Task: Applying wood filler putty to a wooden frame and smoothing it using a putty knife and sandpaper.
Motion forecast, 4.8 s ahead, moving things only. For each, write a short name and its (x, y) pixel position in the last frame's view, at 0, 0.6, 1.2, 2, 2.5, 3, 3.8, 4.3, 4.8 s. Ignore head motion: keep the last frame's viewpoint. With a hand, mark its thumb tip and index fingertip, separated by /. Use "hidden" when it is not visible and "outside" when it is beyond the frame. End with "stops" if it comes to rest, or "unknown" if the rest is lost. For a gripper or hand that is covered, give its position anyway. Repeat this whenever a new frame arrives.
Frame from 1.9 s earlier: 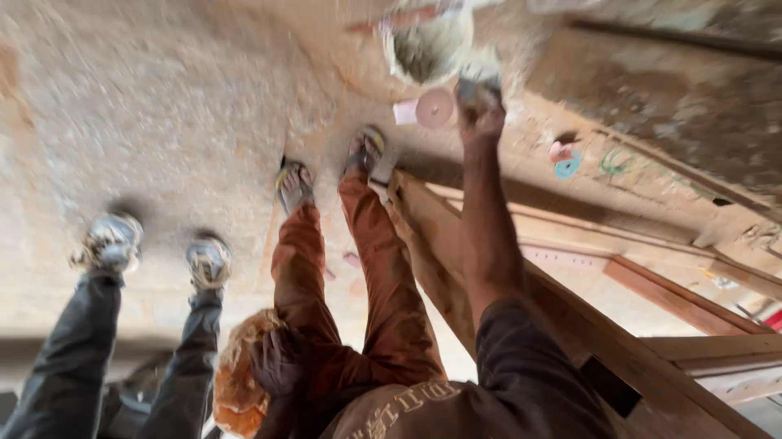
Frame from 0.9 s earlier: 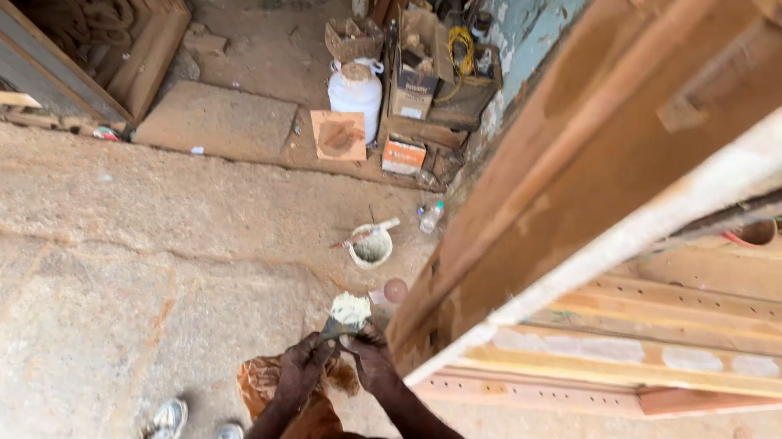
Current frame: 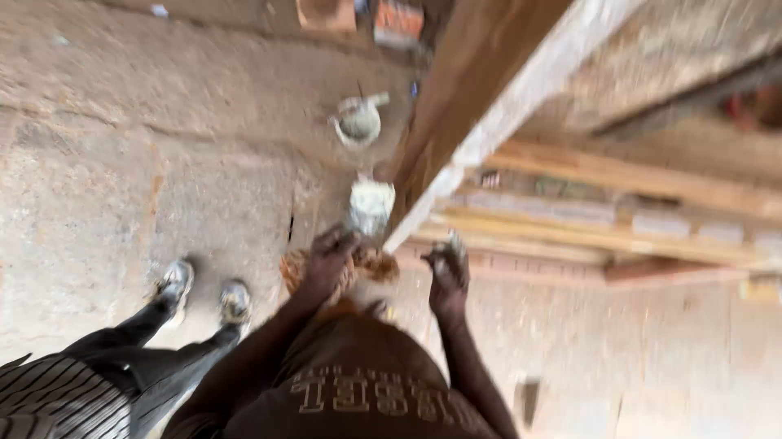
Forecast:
wide metal putty knife: (369, 207) (344, 212) (485, 248) (415, 249) (530, 240) (688, 278) outside outside outside
crumpled orange rag: (342, 268) (356, 271) (483, 310) (442, 306) (532, 295) (676, 329) outside outside outside
left hand: (355, 236)/(356, 232) (336, 237)/(338, 239) (473, 272)/(475, 276) (416, 280)/(419, 280) (523, 261)/(524, 262) (677, 292)/(676, 294) outside outside outside
right hand: (439, 262)/(448, 237) (437, 279)/(440, 273) (534, 296)/(536, 280) (515, 225)/(526, 204) (558, 312)/(565, 296) (664, 355)/(674, 345) (762, 376)/(775, 369) outside outside

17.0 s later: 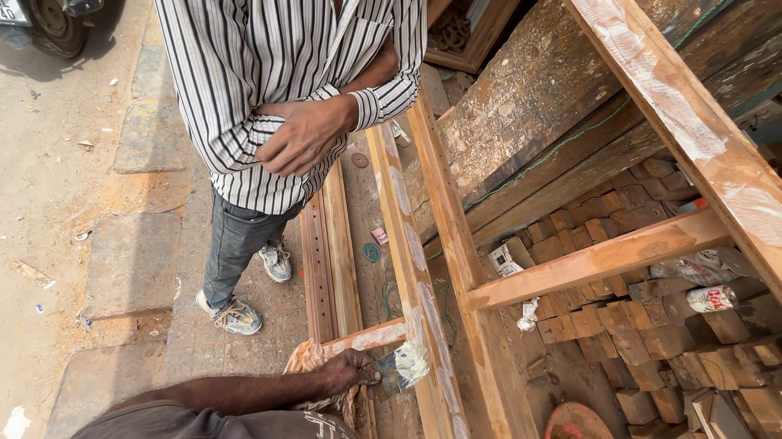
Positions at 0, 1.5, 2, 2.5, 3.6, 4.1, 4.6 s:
wide metal putty knife: (400, 368) (388, 352) (388, 345) (382, 353) (380, 279) (371, 307) (380, 321)
crumpled orange rag: (313, 370) (304, 361) (303, 355) (301, 357) (316, 310) (315, 352) (315, 363)
left hand: (378, 377)/(374, 387) (369, 361)/(366, 371) (367, 356)/(365, 365) (361, 360)/(361, 369) (358, 299)/(359, 303) (350, 315)/(356, 318) (361, 332)/(363, 340)

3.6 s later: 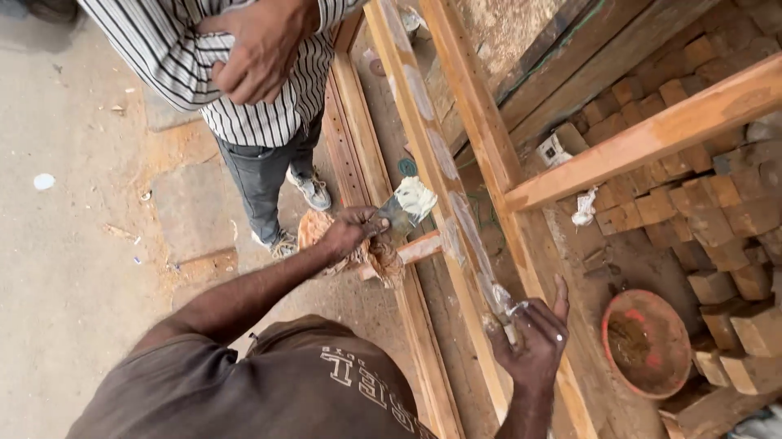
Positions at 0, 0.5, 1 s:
wide metal putty knife: (407, 206) (403, 235) (414, 247)
crumpled orange rag: (348, 248) (356, 285) (359, 294)
left hand: (386, 230)/(390, 233) (383, 246)/(390, 249) (397, 261)/(401, 268)
right hand: (491, 325)/(505, 317) (466, 306)/(475, 285) (516, 305)/(508, 288)

